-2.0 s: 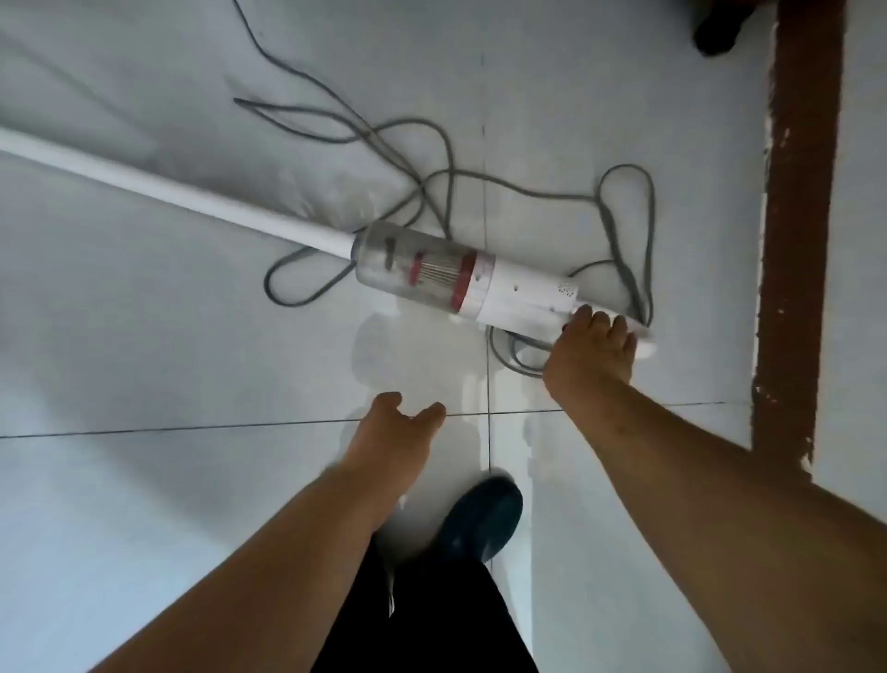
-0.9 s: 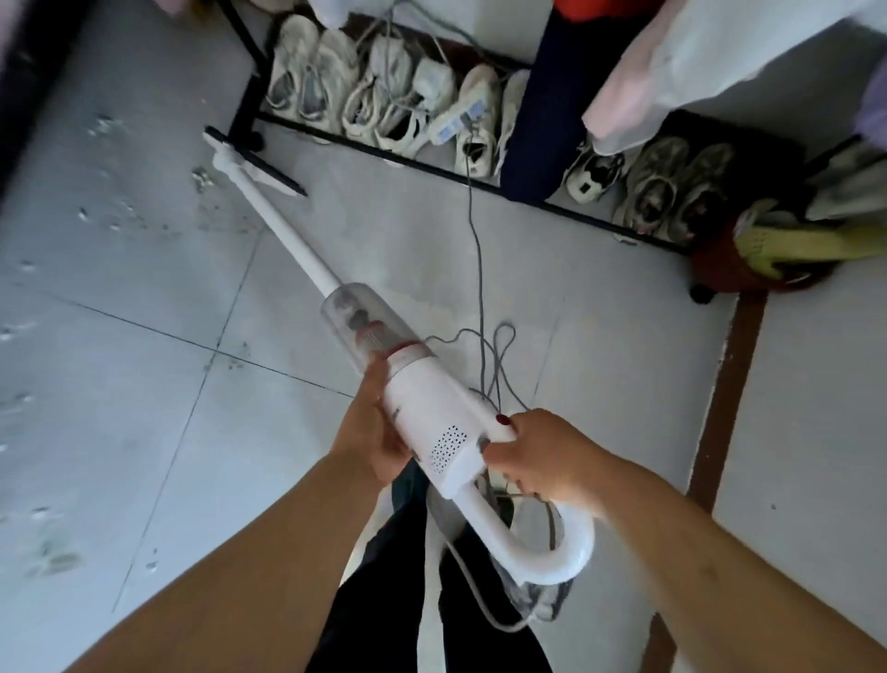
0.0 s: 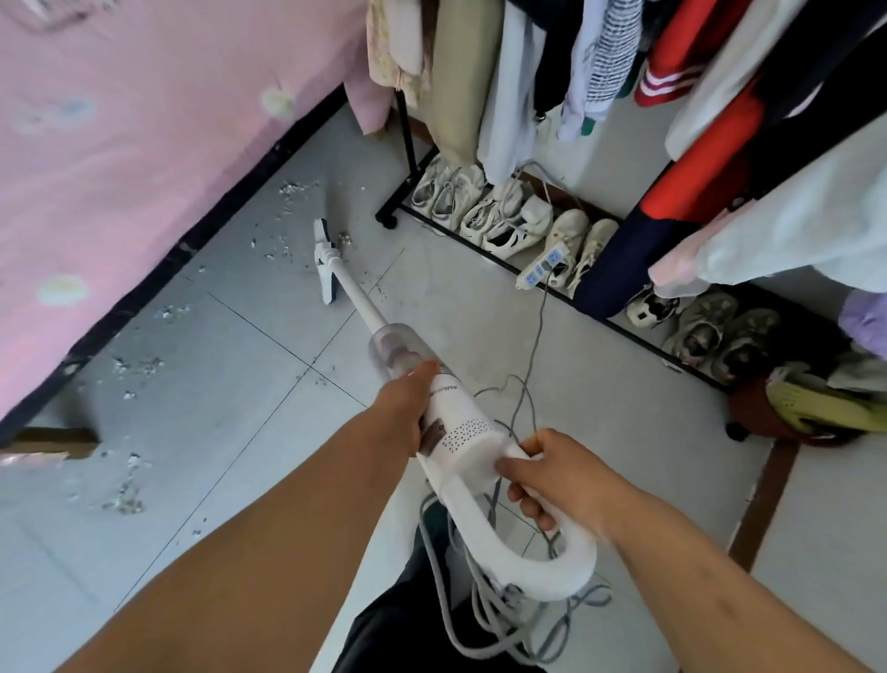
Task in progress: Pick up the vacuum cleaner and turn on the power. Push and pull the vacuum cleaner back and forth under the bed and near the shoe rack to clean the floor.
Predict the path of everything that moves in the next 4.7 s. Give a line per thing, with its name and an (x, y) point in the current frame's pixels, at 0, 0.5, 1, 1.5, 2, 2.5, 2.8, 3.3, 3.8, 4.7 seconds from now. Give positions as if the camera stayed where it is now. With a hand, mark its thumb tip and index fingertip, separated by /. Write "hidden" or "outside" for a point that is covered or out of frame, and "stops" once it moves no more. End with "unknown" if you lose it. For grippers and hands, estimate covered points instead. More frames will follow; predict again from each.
white corded stick vacuum cleaner: (420, 369) (429, 385) (441, 368) (429, 354) (395, 368) (399, 378) (398, 389) (408, 383) (400, 400) (433, 381)
left hand: (441, 358)/(435, 390) (446, 374)/(454, 412) (463, 369)/(486, 402) (440, 362)/(478, 381) (413, 371)/(447, 394) (435, 378)/(465, 407) (427, 392)/(448, 418) (432, 397)/(467, 422) (434, 417)/(464, 454) (436, 383)/(489, 413)
right hand: (499, 465)/(509, 462) (510, 472)/(516, 450) (459, 428)/(466, 404) (519, 450)/(543, 479) (509, 485)/(517, 491) (486, 505)/(475, 426) (505, 522)/(512, 493) (441, 455)/(459, 479) (435, 514)/(445, 514) (459, 476)/(463, 483)

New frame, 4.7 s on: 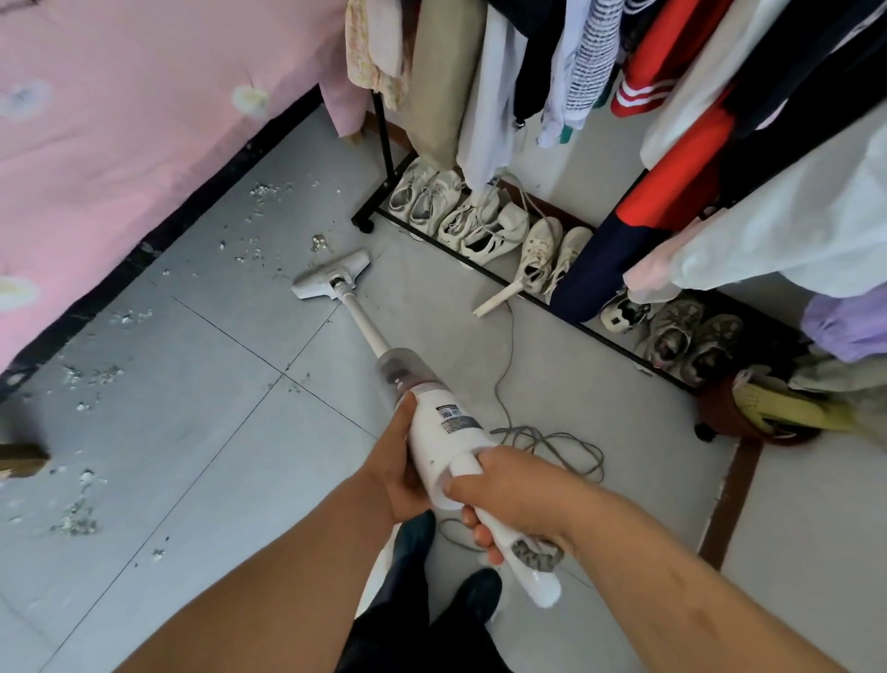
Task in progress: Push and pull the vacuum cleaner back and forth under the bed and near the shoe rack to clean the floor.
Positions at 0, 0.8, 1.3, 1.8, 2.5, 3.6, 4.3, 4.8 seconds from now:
white corded stick vacuum cleaner: (417, 387) (413, 367) (408, 365) (405, 362) (397, 360) (374, 355) (301, 247) (304, 223)
left hand: (419, 390)/(473, 420) (424, 374)/(457, 396) (423, 375)/(450, 398) (429, 367)/(448, 396) (423, 370)/(446, 401) (389, 351)/(410, 381) (326, 256)/(344, 292) (324, 230)/(341, 264)
right hand: (446, 485)/(449, 492) (479, 512)/(489, 513) (465, 508)/(472, 504) (473, 468)/(470, 474) (462, 386)/(473, 446) (397, 450)/(418, 462) (313, 321)/(322, 322) (317, 279)/(329, 289)

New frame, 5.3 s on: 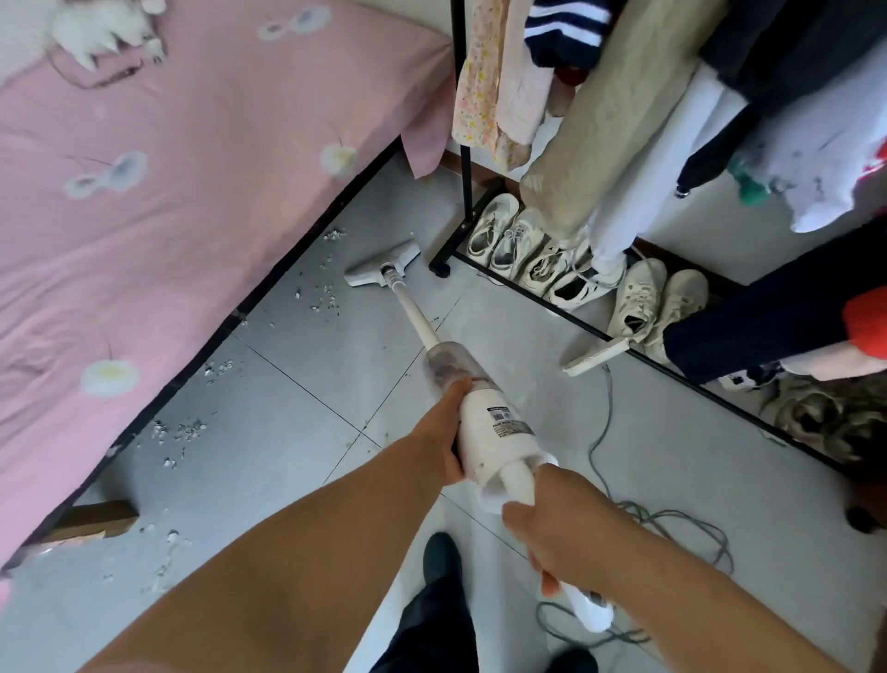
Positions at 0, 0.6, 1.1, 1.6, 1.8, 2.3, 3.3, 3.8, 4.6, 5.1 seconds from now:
white corded stick vacuum cleaner: (464, 379) (464, 334) (413, 261) (458, 307) (483, 328) (494, 359) (468, 366) (485, 373) (461, 388) (418, 417)
left hand: (482, 378)/(496, 409) (477, 335)/(490, 374) (429, 267)/(440, 304) (471, 311)/(479, 341) (496, 330)/(500, 357) (502, 356)/(508, 371) (479, 356)/(484, 364) (495, 360)/(502, 368) (476, 373)/(479, 379) (427, 397)/(441, 407)
right hand: (515, 503)/(520, 496) (495, 441)/(500, 457) (428, 323)/(435, 339) (500, 394)/(509, 388) (537, 415)/(540, 401) (557, 433)/(558, 415) (523, 427)/(526, 409) (538, 442)/(542, 420) (516, 441)/(521, 447) (488, 458)/(489, 446)

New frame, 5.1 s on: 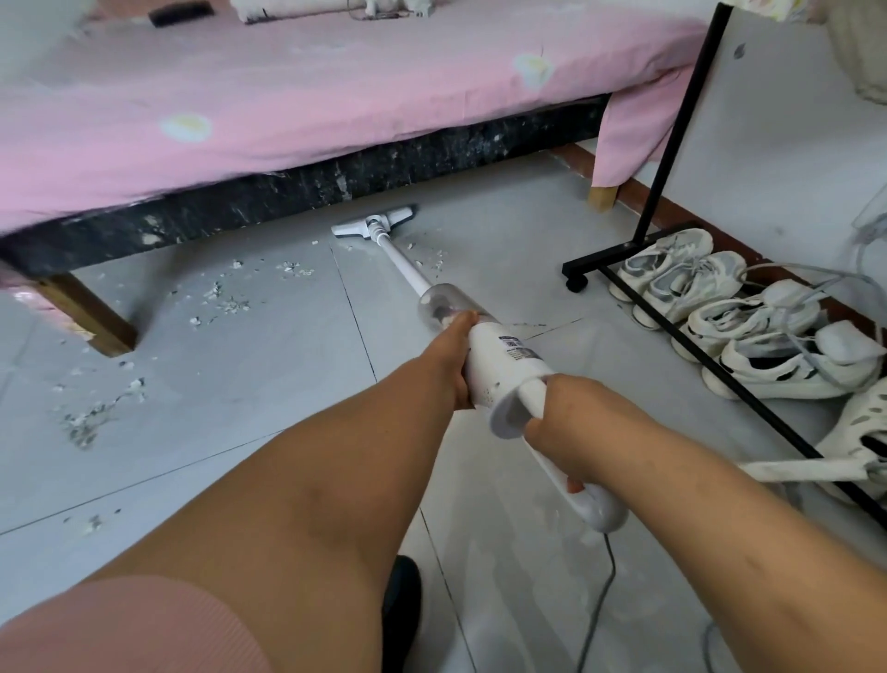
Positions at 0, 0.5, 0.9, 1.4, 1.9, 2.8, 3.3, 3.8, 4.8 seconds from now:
white corded stick vacuum cleaner: (460, 315) (470, 313) (448, 305) (383, 311) (303, 327) (305, 300) (276, 308) (320, 293) (316, 298)
left hand: (488, 312)/(499, 346) (505, 305)/(521, 343) (477, 296)/(498, 329) (410, 298)/(438, 333) (339, 306)/(369, 338) (342, 280)/(375, 313) (309, 288)/(344, 321) (349, 274)/(377, 310) (348, 281)/(374, 318)
right hand: (539, 428)/(549, 424) (565, 419)/(573, 432) (552, 428)/(555, 404) (479, 395)/(489, 371) (409, 394)/(423, 374) (397, 357)/(405, 361) (378, 363)/(393, 349) (412, 356)/(433, 335) (409, 365)/(426, 349)

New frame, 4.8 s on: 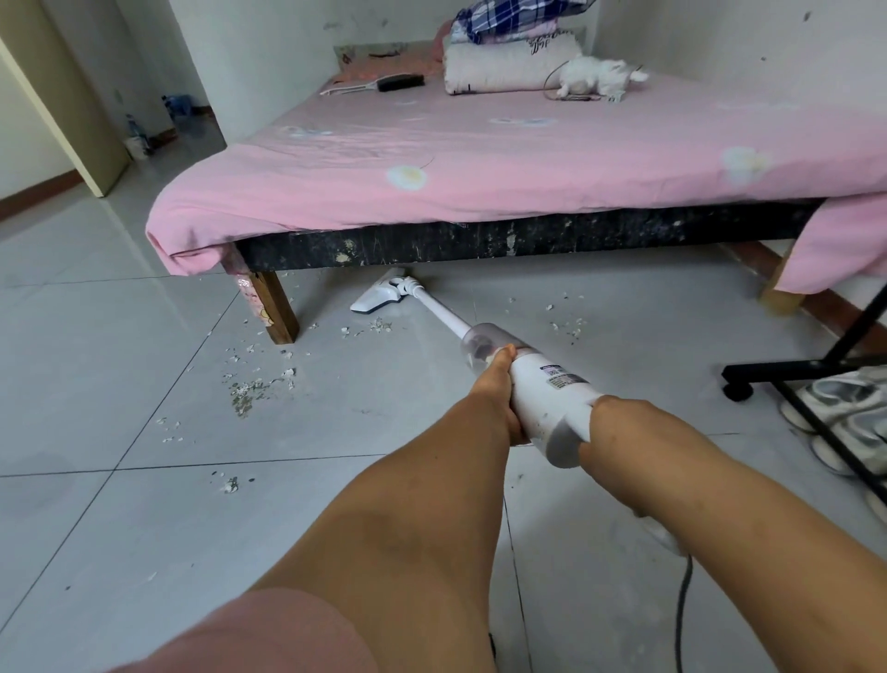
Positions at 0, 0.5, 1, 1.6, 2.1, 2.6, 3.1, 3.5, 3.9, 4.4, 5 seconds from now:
white corded stick vacuum cleaner: (502, 351) (578, 367) (545, 352) (479, 334) (449, 341) (573, 351) (723, 371) (803, 394) (746, 377) (650, 360) (733, 371)
left hand: (529, 341)/(540, 381) (603, 359)/(609, 400) (569, 345)/(577, 385) (507, 328)/(518, 364) (478, 330)/(489, 369) (596, 346)/(603, 390) (742, 367)/(743, 417) (824, 392)/(827, 445) (770, 379)/(779, 426) (666, 356)/(676, 401) (754, 372)/(756, 419)
right hand: (601, 450)/(611, 435) (671, 501)/(684, 518) (631, 479)/(644, 499) (553, 421)/(569, 431) (533, 421)/(536, 426) (664, 461)/(666, 479) (818, 487)/(871, 535) outside (863, 526)/(873, 565) (744, 479)/(782, 501) (840, 500)/(855, 541)

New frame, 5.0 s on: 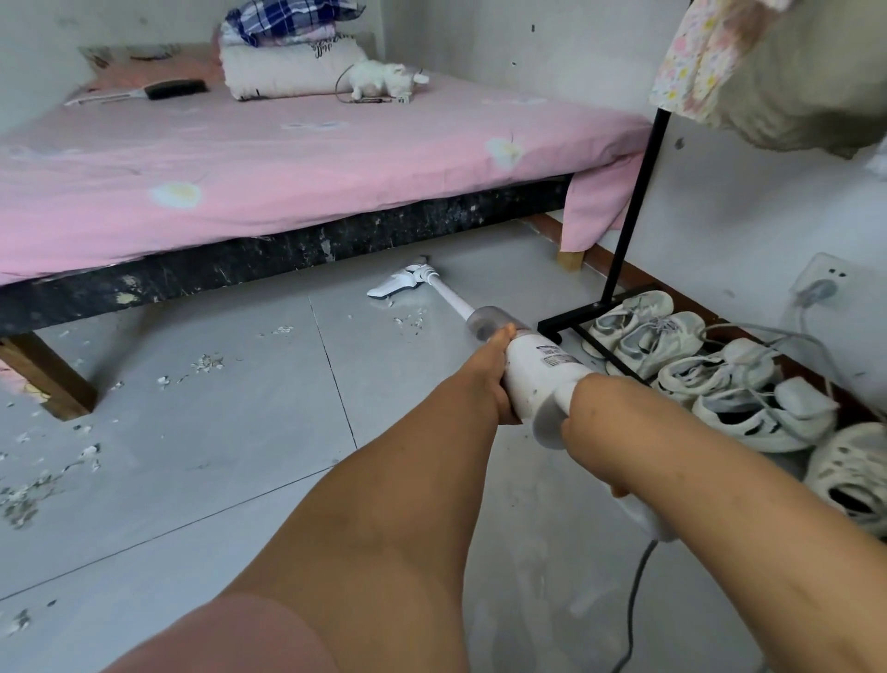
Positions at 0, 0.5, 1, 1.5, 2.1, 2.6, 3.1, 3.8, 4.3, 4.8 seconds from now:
white corded stick vacuum cleaner: (499, 329) (549, 333) (440, 341) (343, 350) (264, 380) (296, 356) (437, 318) (560, 319) (570, 301) (603, 297)
left hand: (524, 324)/(537, 363) (573, 329)/(586, 365) (472, 330)/(489, 367) (385, 336)/(403, 370) (305, 362)/(320, 398) (330, 338)/(344, 378) (462, 308)/(471, 347) (583, 316)/(586, 355) (579, 301)/(590, 332) (607, 308)/(612, 355)
right hand: (569, 413)/(581, 441) (622, 430)/(641, 450) (524, 421)/(533, 437) (434, 424)/(442, 433) (353, 455)/(362, 453) (389, 426)/(403, 404) (501, 400)/(521, 389) (606, 400)/(621, 403) (613, 378)/(617, 392) (679, 398)/(679, 386)

